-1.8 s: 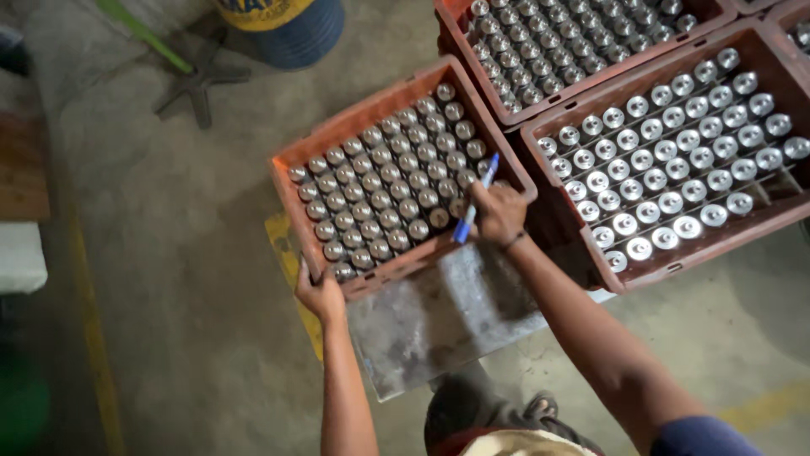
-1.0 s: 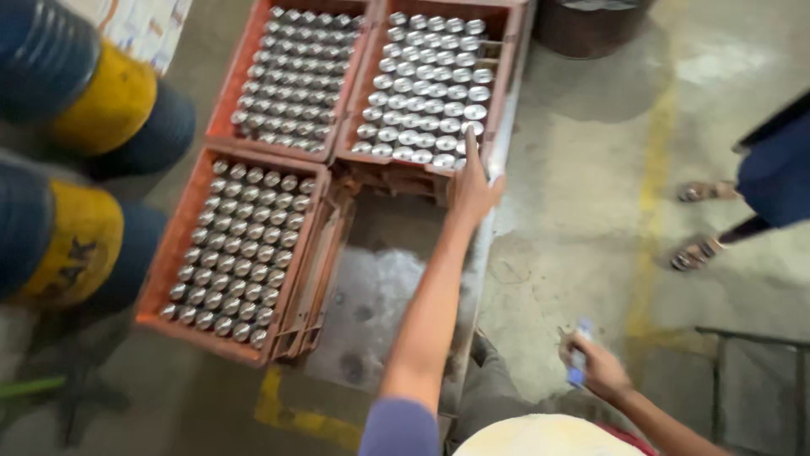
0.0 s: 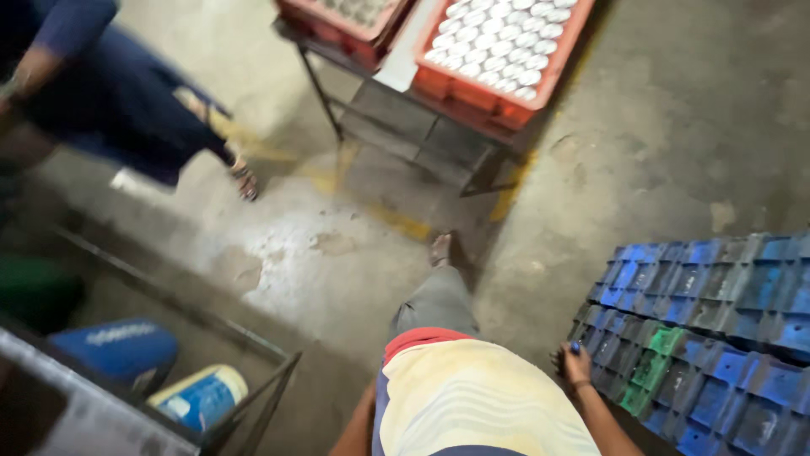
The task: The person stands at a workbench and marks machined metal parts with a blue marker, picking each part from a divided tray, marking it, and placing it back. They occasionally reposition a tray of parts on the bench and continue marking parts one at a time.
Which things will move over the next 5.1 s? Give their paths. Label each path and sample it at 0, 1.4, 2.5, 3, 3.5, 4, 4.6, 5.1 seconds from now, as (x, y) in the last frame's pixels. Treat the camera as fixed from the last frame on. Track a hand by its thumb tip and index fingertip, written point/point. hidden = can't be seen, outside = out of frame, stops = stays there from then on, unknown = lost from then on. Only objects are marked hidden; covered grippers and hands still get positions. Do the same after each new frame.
blue marker: (576, 348) outside outside outside outside outside outside outside
left hand: (403, 380)/(400, 383) outside outside (502, 1)/(489, 13) (464, 40)/(458, 49) (482, 29)/(470, 45) (523, 39)/(511, 37) (541, 18)/(531, 16)
right hand: (553, 321)/(554, 327) outside outside outside outside outside outside outside

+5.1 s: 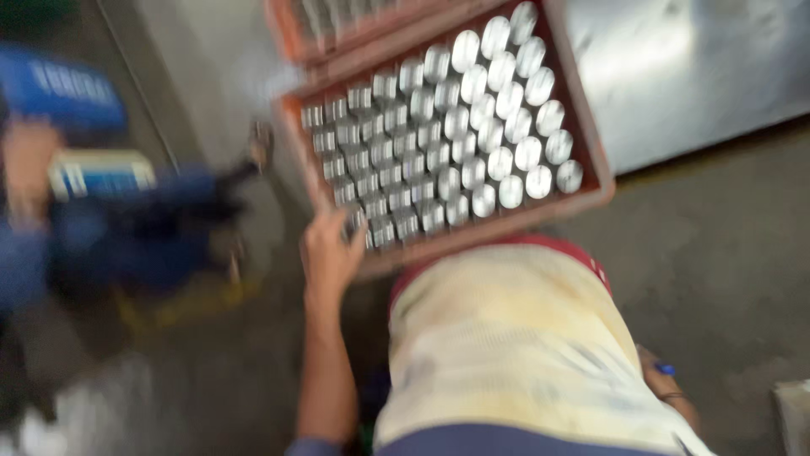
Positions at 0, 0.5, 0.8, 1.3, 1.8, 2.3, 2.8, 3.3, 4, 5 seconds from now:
blue marker: (663, 369) (728, 171) (657, 212) (462, 272) (467, 280) (491, 256) (477, 285) (472, 282) (497, 248) (492, 260)
machined metal cylinder: (355, 218) (356, 216) (318, 233) (401, 220) (394, 231) (353, 218) (357, 217) stops
machined metal cylinder: (375, 208) (375, 208) (375, 208) hidden hidden hidden (380, 222) (399, 228) (378, 202) hidden
left hand: (366, 224)/(359, 215) (371, 226)/(353, 219) (306, 237)/(287, 221) (376, 212)/(389, 199) (382, 215)/(388, 200) (380, 221)/(358, 202) (359, 207)/(375, 191) (393, 208)/(391, 191) (408, 209)/(380, 192) (406, 201)/(395, 189)
right hand: (709, 342)/(706, 330) (723, 184)/(712, 178) (619, 184)/(622, 168) (439, 271)/(427, 257) (439, 277)/(431, 266) (463, 252)/(456, 234) (457, 275)/(446, 260) (447, 273)/(440, 259) (474, 244)/(467, 225) (465, 257)/(459, 241)

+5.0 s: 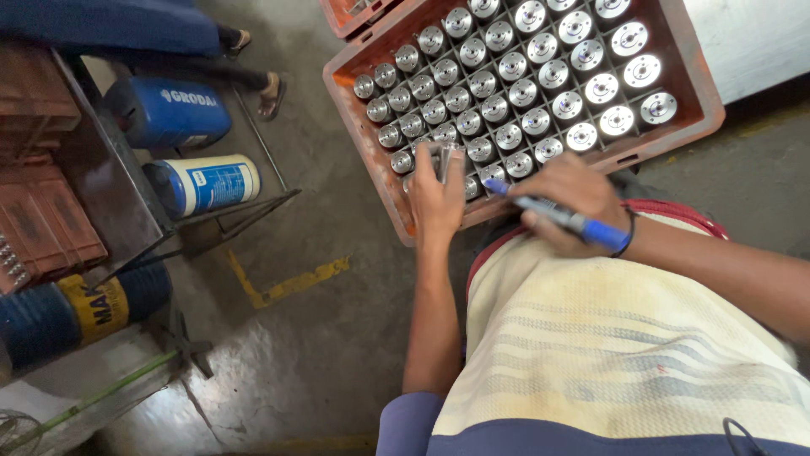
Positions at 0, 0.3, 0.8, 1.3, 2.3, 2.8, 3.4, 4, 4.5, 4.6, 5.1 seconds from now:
blue marker: (557, 214) (580, 190) (559, 202) (559, 228) (583, 223) (607, 216) (670, 180) (624, 203) (677, 166) (673, 167) (651, 177)
machined metal cylinder: (443, 161) (460, 158) hidden hidden hidden hidden hidden (465, 157) stops
left hand: (462, 160)/(450, 150) (488, 158)/(463, 147) (463, 133)/(491, 121) (474, 140)/(477, 127) (485, 125)/(507, 119) (518, 133)/(506, 127) (538, 120)/(519, 95) (548, 105)/(542, 98) (572, 126)/(538, 107) (588, 117)/(551, 104) (543, 86)/(569, 79)
right hand: (525, 213)/(517, 195) (550, 185)/(542, 166) (525, 209)/(520, 192) (531, 215)/(526, 200) (556, 216)/(548, 196) (576, 207)/(570, 186) (623, 172)/(620, 153) (597, 186)/(596, 170) (643, 154)/(641, 132) (638, 155)/(640, 133) (613, 174)/(610, 153)

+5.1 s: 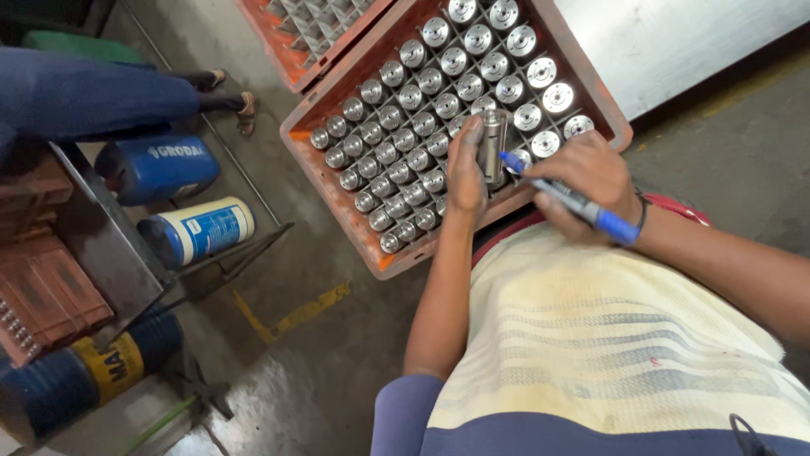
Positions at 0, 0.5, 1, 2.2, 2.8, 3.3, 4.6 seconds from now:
blue marker: (570, 199) (563, 216) (608, 184) (610, 198) (556, 234) (569, 216) (541, 225)
machined metal cylinder: (492, 177) (492, 177) (492, 177) (492, 177) (470, 164) (479, 166) (492, 177)
left hand: (474, 121)/(498, 111) (488, 130)/(492, 118) (533, 169)/(500, 159) (483, 153)/(492, 144) (449, 144)/(473, 136) (476, 149)/(477, 137) (451, 159)/(459, 148)
right hand: (537, 199)/(531, 182) (539, 208)/(529, 192) (575, 174)/(573, 156) (578, 191)/(573, 172) (529, 224)/(524, 208) (534, 216)/(528, 198) (509, 232)/(503, 218)

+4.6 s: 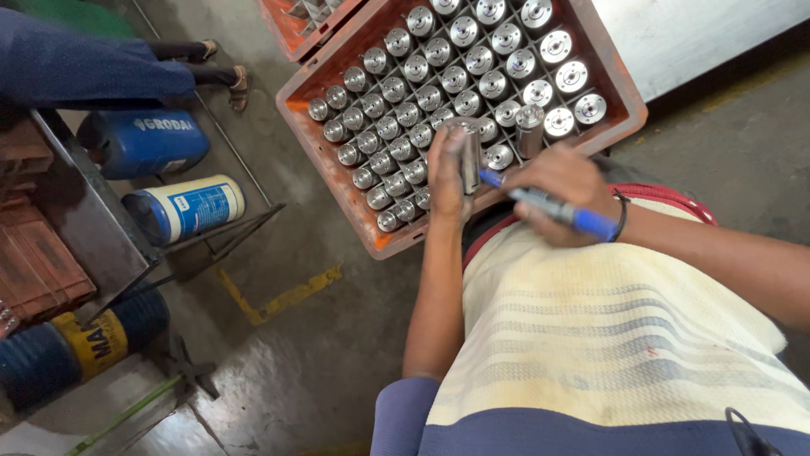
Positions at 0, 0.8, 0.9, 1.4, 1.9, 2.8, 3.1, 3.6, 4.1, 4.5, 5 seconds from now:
blue marker: (549, 205) (555, 191) (555, 191) (531, 209) (532, 204) (525, 196) (496, 235) (500, 217) (500, 212) (482, 237) (474, 245)
machined metal cylinder: (466, 157) (473, 173) stops
machined metal cylinder: hidden (446, 185) (434, 190) (446, 165) (441, 186) stops
machined metal cylinder: hidden hidden hidden hidden hidden (418, 199) (414, 181) (416, 189) (419, 202) stops
machined metal cylinder: (404, 210) (404, 210) (404, 210) (404, 210) hidden hidden hidden hidden (393, 211) (373, 207) (410, 197)
left hand: (455, 136)/(464, 126) (454, 194)/(432, 181) (443, 190)/(425, 176) (430, 150)/(444, 134) (420, 174)/(426, 166) (432, 207)/(409, 197) (393, 167)/(423, 152) (409, 171)/(412, 156) (405, 206)/(389, 201) (357, 201)/(362, 178) (397, 177)/(402, 165)
right hand: (516, 211)/(510, 197) (526, 189)/(517, 168) (522, 191)/(514, 172) (494, 220)/(488, 205) (506, 204)/(496, 186) (499, 197)/(489, 179) (471, 233)/(461, 219) (468, 229)/(460, 216) (474, 216)/(463, 199) (459, 238)/(450, 223) (452, 240)/(444, 229)

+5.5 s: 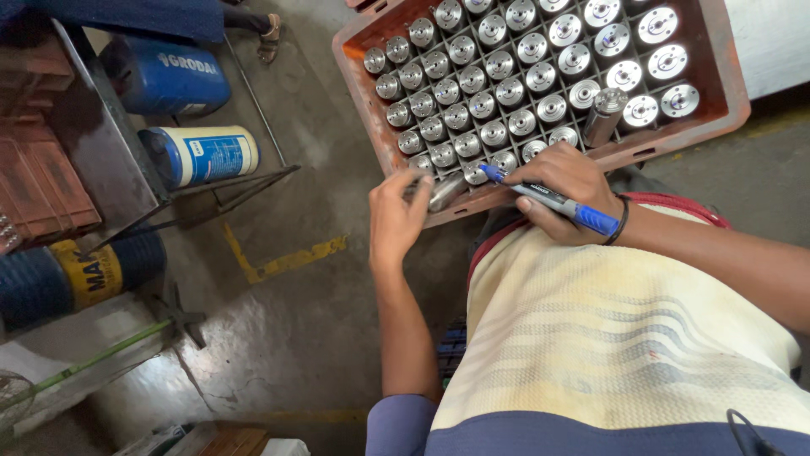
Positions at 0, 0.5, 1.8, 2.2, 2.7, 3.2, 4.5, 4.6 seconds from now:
blue marker: (549, 199) (554, 192) (538, 226) (604, 124) (618, 167) (547, 214) (541, 199) (538, 224)
machined metal cylinder: hidden (426, 188) (443, 188) (427, 192) stops
machined metal cylinder: (410, 142) (410, 142) (410, 142) (410, 142) (383, 151) (459, 165) (411, 141) (411, 141)
machined metal cylinder: (432, 128) (432, 128) (432, 128) (432, 128) (432, 128) (432, 128) (468, 153) (468, 152)
left hand: (428, 179)/(422, 174) (434, 188)/(415, 175) (433, 167)/(440, 152) (430, 195)/(415, 175) (399, 159)/(375, 132) (435, 143)/(461, 131) (447, 131)/(471, 122) (446, 129)/(469, 121)
right hand: (523, 198)/(514, 180) (525, 193)/(518, 174) (512, 224)/(500, 208) (580, 130)/(581, 97) (576, 156)/(572, 138) (516, 215)/(507, 198) (514, 197)/(507, 180) (512, 223)/(503, 206)

